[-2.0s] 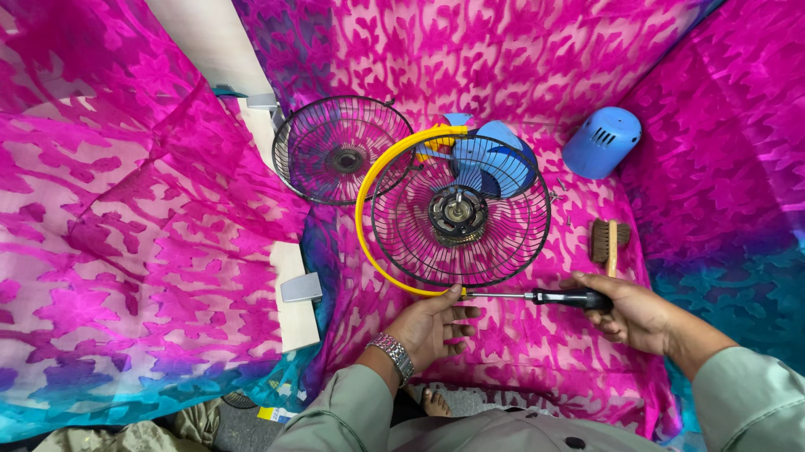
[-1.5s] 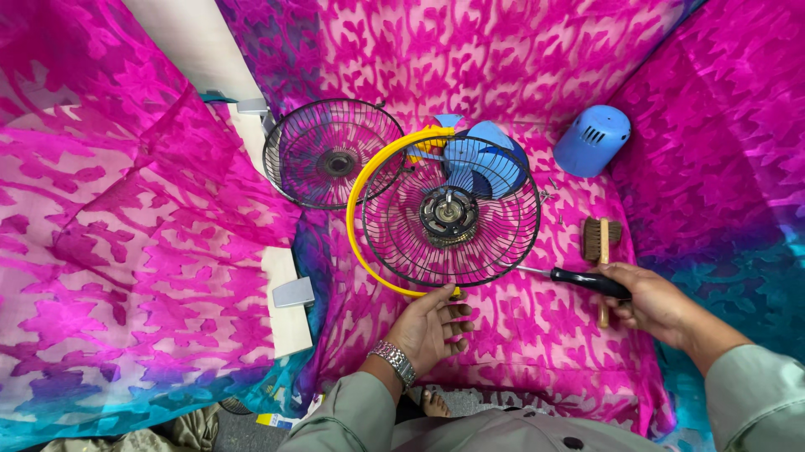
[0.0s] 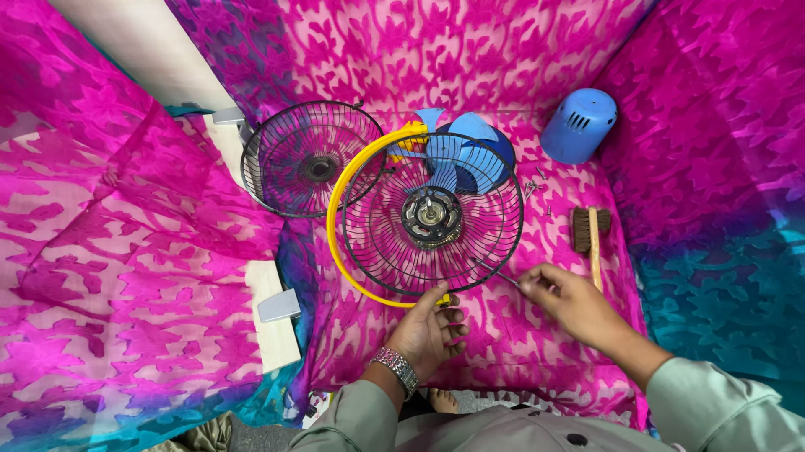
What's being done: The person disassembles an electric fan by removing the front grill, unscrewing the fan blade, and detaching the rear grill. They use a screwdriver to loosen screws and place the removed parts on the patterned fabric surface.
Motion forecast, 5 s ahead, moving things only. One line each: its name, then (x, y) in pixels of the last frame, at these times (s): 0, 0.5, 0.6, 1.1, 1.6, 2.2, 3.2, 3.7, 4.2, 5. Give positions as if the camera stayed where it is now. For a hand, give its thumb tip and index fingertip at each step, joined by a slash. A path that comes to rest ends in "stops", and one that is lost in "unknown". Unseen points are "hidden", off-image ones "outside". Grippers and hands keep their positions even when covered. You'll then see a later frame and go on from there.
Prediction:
small metal screw: hidden hidden hidden hidden hidden hidden hidden hidden (532, 185) (467, 300)
right hand: (526, 283)/(526, 280) (508, 243)/(504, 241) (509, 242)/(504, 241) (462, 304)/(456, 303) (455, 300)/(453, 308) (459, 302)/(456, 309) (544, 188)/(548, 178) (537, 184)/(541, 176) (540, 183)/(535, 174) (488, 298)/(479, 292)

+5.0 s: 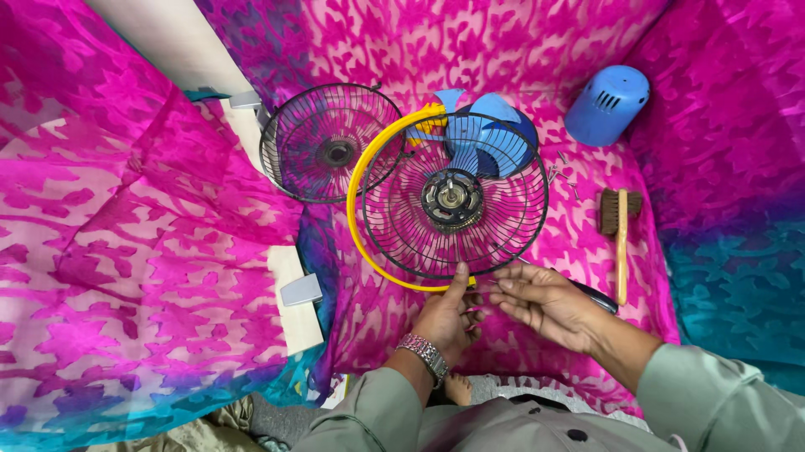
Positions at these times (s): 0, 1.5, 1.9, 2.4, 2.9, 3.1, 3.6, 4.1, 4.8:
black-handled screwdriver: (581, 290) (581, 290) (581, 290) (557, 274) (562, 283) (546, 287) stops
right hand: (509, 283)/(499, 277) (482, 279)/(477, 285) (508, 283)/(505, 284) (584, 279)/(577, 256) (600, 275)/(583, 262) (579, 280)/(560, 265) (585, 277)/(570, 262) stops

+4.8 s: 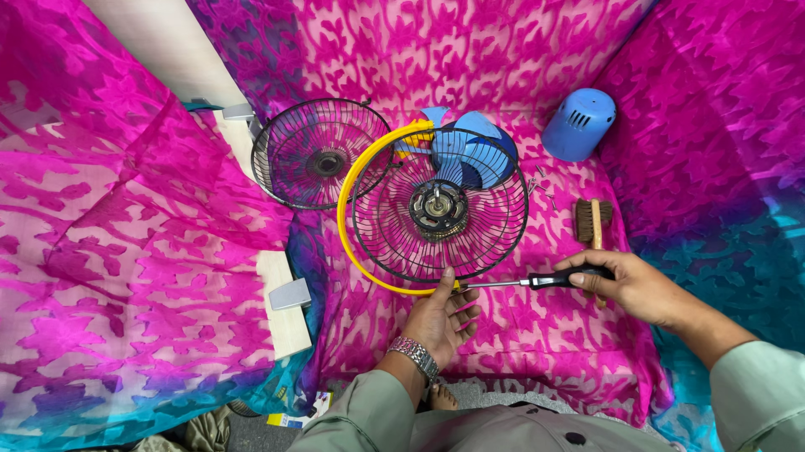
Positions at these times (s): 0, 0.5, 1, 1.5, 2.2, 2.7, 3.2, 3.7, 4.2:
black-handled screwdriver: (542, 280) (538, 278) (529, 281) (527, 288) (532, 282) (532, 277) (530, 278) (530, 277) (525, 274)
left hand: (448, 269)/(461, 290) (450, 271)/(464, 294) (445, 268)/(460, 299) (438, 261)/(451, 300) (436, 261)/(452, 301) (438, 266)/(453, 302) (435, 264)/(454, 299) stops
right hand: (571, 280)/(557, 272) (563, 252)/(566, 264) (569, 253)/(555, 257) (565, 268)/(548, 272) (582, 266)/(558, 246) (585, 261)/(559, 235) (582, 261)/(559, 233) (576, 258)/(557, 236) (576, 252)/(557, 236)

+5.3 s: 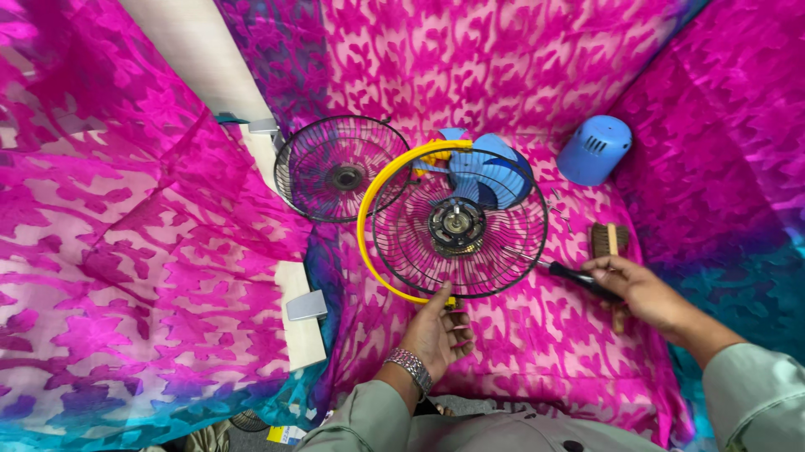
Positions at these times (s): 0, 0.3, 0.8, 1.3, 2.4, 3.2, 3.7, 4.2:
black-handled screwdriver: (566, 272) (543, 269) (531, 222) (531, 222) (531, 222) (531, 222) (531, 222) hidden
light blue fan blade: (475, 171) (475, 171) (475, 171) (484, 152) (577, 58) (461, 194) (461, 187) (469, 158)
fan with rear grill and yellow handle: (457, 225) (463, 226) (459, 215) (461, 207) (455, 212) (447, 220) (450, 212) (457, 197)
left hand: (445, 281)/(461, 308) (457, 291)/(468, 315) (458, 288)/(464, 311) (451, 279)/(463, 306) (454, 281)/(463, 306) (456, 280)/(470, 303) (370, 232)/(385, 254) (399, 193)/(394, 202)
right hand: (595, 276)/(584, 276) (567, 294)/(562, 268) (528, 234)/(526, 211) (494, 178)/(489, 143) (610, 94)/(605, 54) (495, 199)/(471, 175) (500, 191)/(464, 170) (469, 192)/(472, 144)

